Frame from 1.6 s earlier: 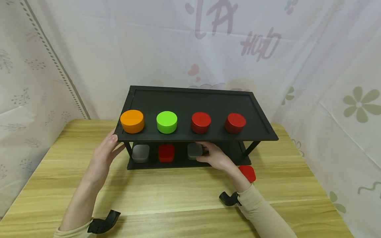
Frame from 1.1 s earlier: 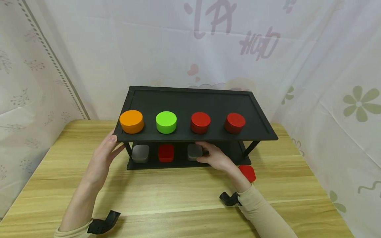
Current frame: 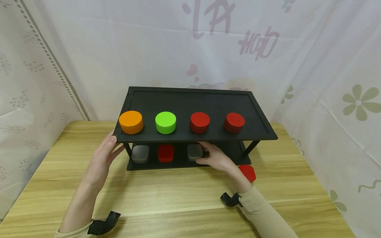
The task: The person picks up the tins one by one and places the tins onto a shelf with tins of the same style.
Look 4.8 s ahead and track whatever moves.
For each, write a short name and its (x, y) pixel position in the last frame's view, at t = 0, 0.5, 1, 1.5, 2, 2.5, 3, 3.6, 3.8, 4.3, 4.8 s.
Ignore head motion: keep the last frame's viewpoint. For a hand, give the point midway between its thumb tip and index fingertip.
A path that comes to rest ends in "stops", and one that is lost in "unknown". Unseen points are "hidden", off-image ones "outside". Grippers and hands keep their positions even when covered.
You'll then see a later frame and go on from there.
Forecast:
right hand: (191, 151) (198, 151) (205, 152) (214, 154) (224, 157) (230, 160) (237, 162) (239, 167) (240, 168) (241, 173) (242, 174)

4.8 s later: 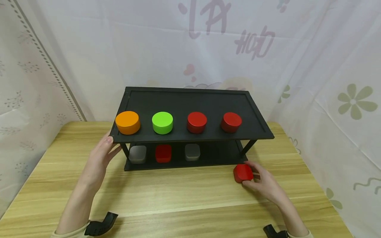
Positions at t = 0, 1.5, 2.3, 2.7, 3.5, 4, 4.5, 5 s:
red square tin: (243, 173) (241, 167) (237, 160) (234, 156) (226, 152) (225, 152) stops
right hand: (239, 173) (238, 166) (234, 158) (230, 154) (223, 150) stops

